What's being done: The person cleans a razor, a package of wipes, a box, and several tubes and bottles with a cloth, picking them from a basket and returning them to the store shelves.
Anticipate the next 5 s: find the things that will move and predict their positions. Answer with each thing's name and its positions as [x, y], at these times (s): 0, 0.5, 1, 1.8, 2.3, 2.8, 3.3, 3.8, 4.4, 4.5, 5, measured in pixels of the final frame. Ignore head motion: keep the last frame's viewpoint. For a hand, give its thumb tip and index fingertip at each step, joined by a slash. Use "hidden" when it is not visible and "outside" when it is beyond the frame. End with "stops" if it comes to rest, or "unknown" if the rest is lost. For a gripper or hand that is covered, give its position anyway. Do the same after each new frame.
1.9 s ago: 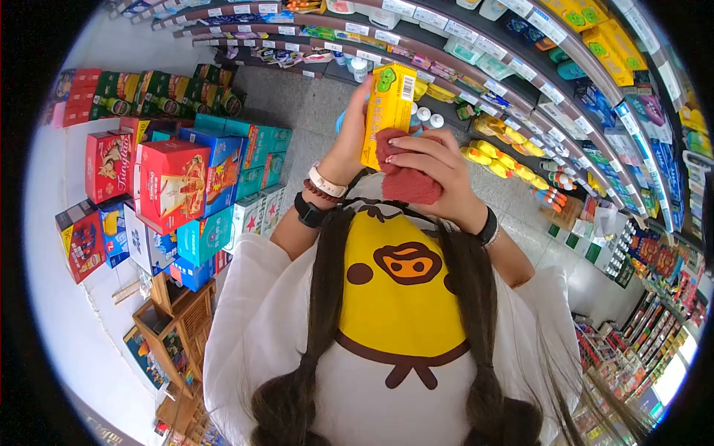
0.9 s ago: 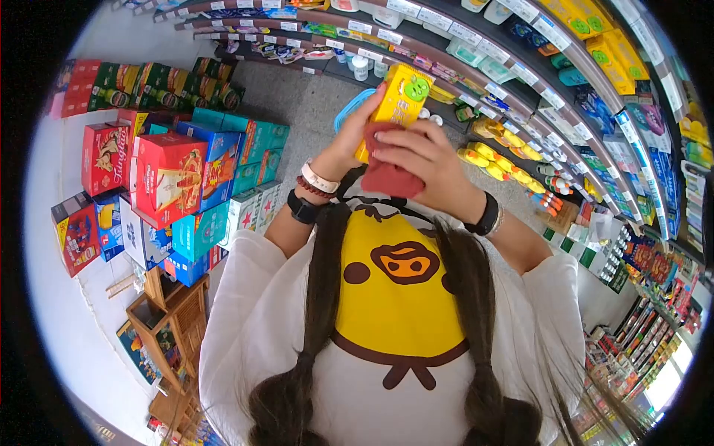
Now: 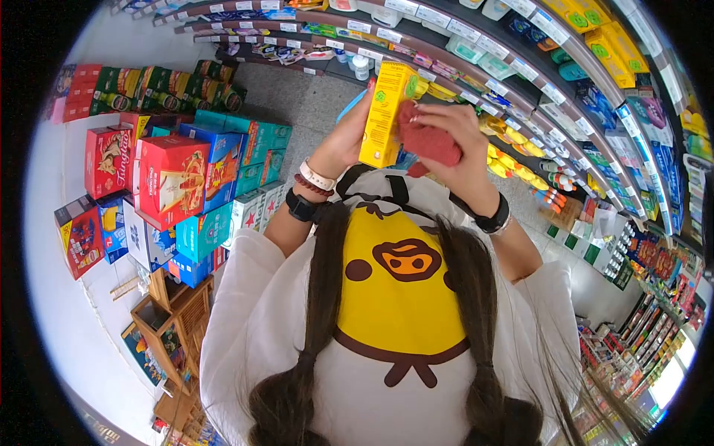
yellow toothpaste box: [386, 114] [390, 134] [388, 126] [403, 142] [401, 103] [421, 128] [423, 146] [522, 114] [647, 94] [652, 90] [649, 76]
red cleaning cloth: [428, 139] [426, 117] [416, 143] [419, 154] [432, 195] [485, 157] [472, 162] [541, 154] [632, 122] [637, 115] [634, 96]
left hand: [370, 82]/[407, 90] [390, 89]/[413, 94] [359, 77]/[413, 85] [401, 94]/[423, 105] [370, 59]/[412, 74] [427, 78]/[444, 101] [459, 132]/[457, 116] [485, 101]/[495, 80] [621, 74]/[610, 43] [627, 73]/[617, 46] [613, 64]/[618, 37]
right hand: [419, 155]/[420, 121] [415, 144]/[407, 109] [413, 158]/[407, 124] [419, 166]/[414, 139] [430, 213]/[419, 178] [487, 161]/[489, 103] [473, 165]/[465, 123] [544, 152]/[546, 119] [635, 122]/[646, 114] [640, 114]/[652, 111] [638, 95]/[653, 92]

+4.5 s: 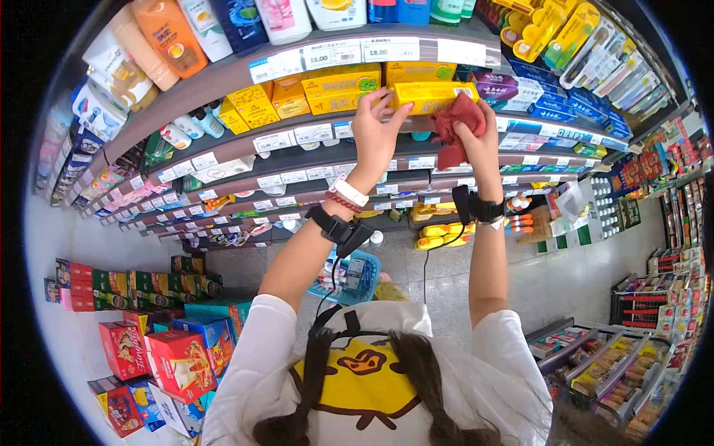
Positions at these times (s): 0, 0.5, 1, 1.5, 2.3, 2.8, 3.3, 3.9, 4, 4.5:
yellow toothpaste box: [431, 97] [427, 81] [423, 80] stops
red cleaning cloth: [459, 125] [449, 108] [440, 112] [437, 112] [440, 148] [355, 272] [337, 268] [336, 271] [336, 270] [316, 273]
pale pink and purple tube: hidden hidden hidden hidden hidden hidden hidden [328, 261] [328, 261] [308, 259]
left hand: [408, 108]/[387, 92] [406, 107]/[391, 78] [416, 121]/[387, 96] [415, 122]/[386, 86] [395, 152]/[382, 131] [352, 277]/[369, 283] [327, 290]/[327, 290] [338, 273]/[338, 271] [338, 274]/[339, 271] [308, 271]/[312, 267]
right hand: [456, 122]/[474, 99] [449, 105]/[466, 79] [439, 108]/[459, 82] [437, 108]/[457, 82] [433, 148]/[448, 124] [350, 275]/[347, 267] [331, 262]/[332, 264] [333, 264]/[331, 267] [333, 264]/[331, 268] [313, 268]/[312, 270]

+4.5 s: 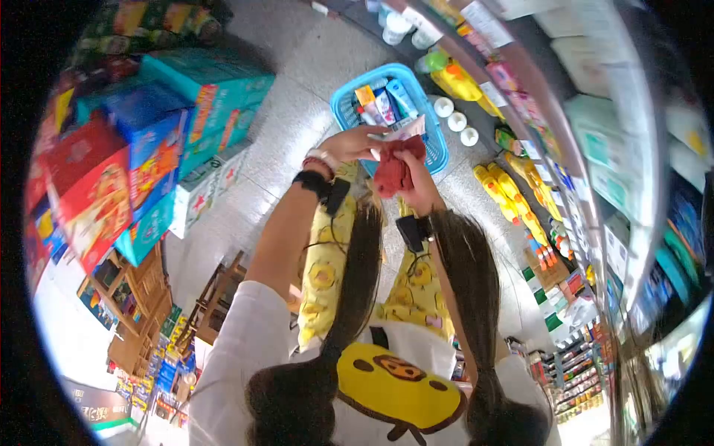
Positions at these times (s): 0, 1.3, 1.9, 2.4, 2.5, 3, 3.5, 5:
red cleaning cloth: [396, 165] hidden outside outside outside outside outside [695, 214]
pale pink and purple tube: [404, 130] outside outside outside outside outside outside hidden
left hand: [385, 148]/[393, 138] outside outside outside outside outside outside unknown

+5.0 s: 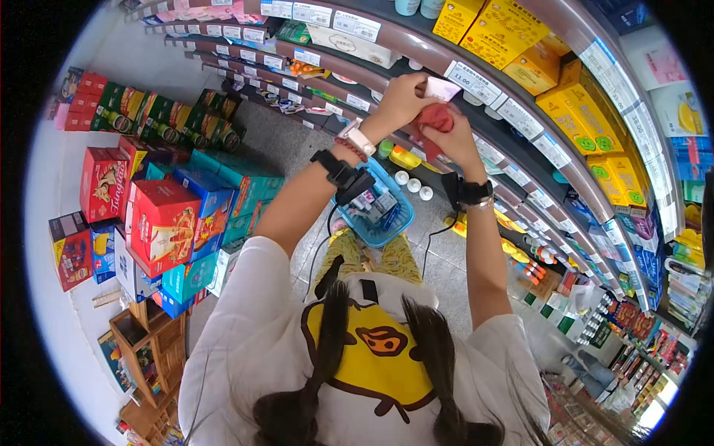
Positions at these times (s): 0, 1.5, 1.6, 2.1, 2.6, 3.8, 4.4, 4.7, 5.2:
red cleaning cloth: [433, 123] [438, 98] [439, 98] [438, 97] [430, 97] [421, 104] [335, 248] [360, 235] [369, 251]
pale pink and purple tube: [441, 90] hidden hidden [407, 66] [366, 109] [331, 154] [328, 181] [316, 190] [311, 208]
left hand: [439, 99]/[430, 88] [428, 56]/[427, 52] [427, 58]/[425, 54] [415, 74]/[399, 62] [374, 109]/[373, 104] [338, 152]/[339, 141] [334, 190]/[353, 170] [329, 196]/[346, 182] [292, 195]/[329, 200]
right hand: [423, 129]/[424, 115] [434, 104]/[436, 85] [433, 104]/[436, 84] [432, 102]/[435, 83] [427, 100]/[429, 78] [415, 111]/[422, 91] [329, 252]/[333, 230] [347, 235]/[368, 212] [362, 248]/[367, 227]

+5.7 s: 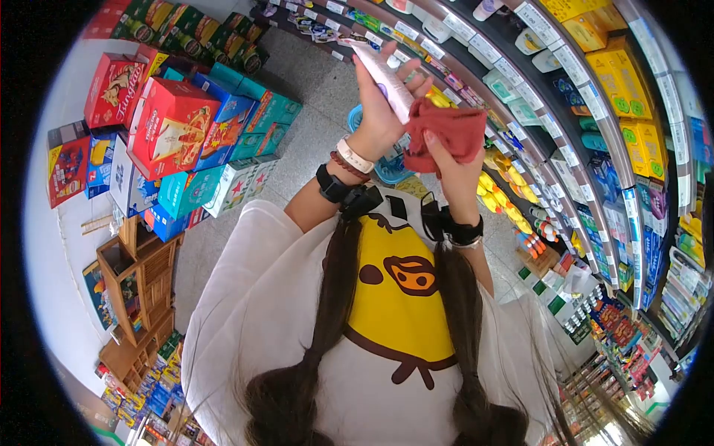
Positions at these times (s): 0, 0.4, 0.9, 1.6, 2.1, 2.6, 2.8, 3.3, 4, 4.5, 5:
red cleaning cloth: [444, 134] [418, 155] [383, 173] [447, 166] [430, 117] [394, 172] [404, 157] [394, 142] [397, 150] [399, 140] [420, 116]
pale pink and purple tube: [385, 80] [400, 103] [393, 108] [382, 116] [418, 142] [391, 151] [381, 169] [390, 160] hidden hidden hidden
white bottle with pink cap: hidden hidden hidden hidden hidden hidden [374, 144] [374, 144] [373, 144] [373, 144] [385, 94]
left hand: [353, 57]/[397, 46] [384, 63]/[445, 72] [372, 72]/[441, 86] [363, 71]/[391, 78] [410, 92]/[434, 97] [395, 140]/[400, 140] [386, 158]/[387, 153] [385, 156]/[383, 156] [374, 147]/[373, 150] [375, 145]/[372, 151] [358, 100]/[361, 91]
right hand: [428, 136]/[436, 121] [415, 167]/[416, 136] [394, 167]/[384, 141] [430, 180]/[435, 142] [430, 129]/[435, 97] [395, 177]/[391, 166] [402, 155]/[401, 152] [391, 140]/[393, 141] [394, 148]/[394, 147] [397, 137]/[397, 140] [421, 115]/[417, 105]

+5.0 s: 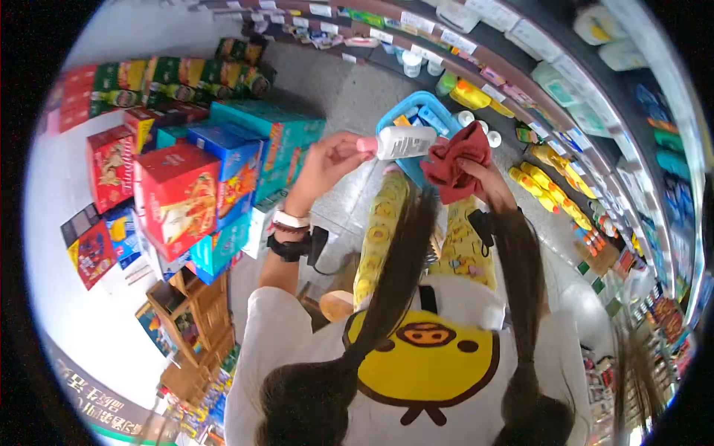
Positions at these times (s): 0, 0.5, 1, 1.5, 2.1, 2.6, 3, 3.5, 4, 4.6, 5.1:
red cleaning cloth: [457, 162] [376, 362] [431, 407] [444, 394] [405, 419] [387, 419] [391, 369] [479, 339] [448, 264] [358, 326] [366, 347]
white bottle with pink cap: [402, 142] [352, 242] [459, 319] [437, 337] [361, 340] [281, 320] [328, 340] [352, 280] [364, 296] [341, 251] [346, 265]
left hand: [365, 160]/[368, 143] [255, 195]/[418, 109] [401, 293]/[541, 276] [420, 302]/[502, 265] [331, 294]/[479, 306] [202, 270]/[334, 253] [255, 294]/[431, 282] [300, 225]/[378, 219] [317, 240]/[388, 240] [301, 208]/[334, 192] [317, 229]/[339, 208]
right hand: [458, 163]/[452, 142] [371, 356]/[352, 365] [428, 386]/[432, 429] [430, 384]/[417, 403] [383, 401]/[380, 414] [383, 406]/[363, 412] [380, 356]/[390, 367] [455, 336]/[497, 317] [423, 275]/[444, 232] [371, 323]/[330, 317] [375, 344]/[344, 342]

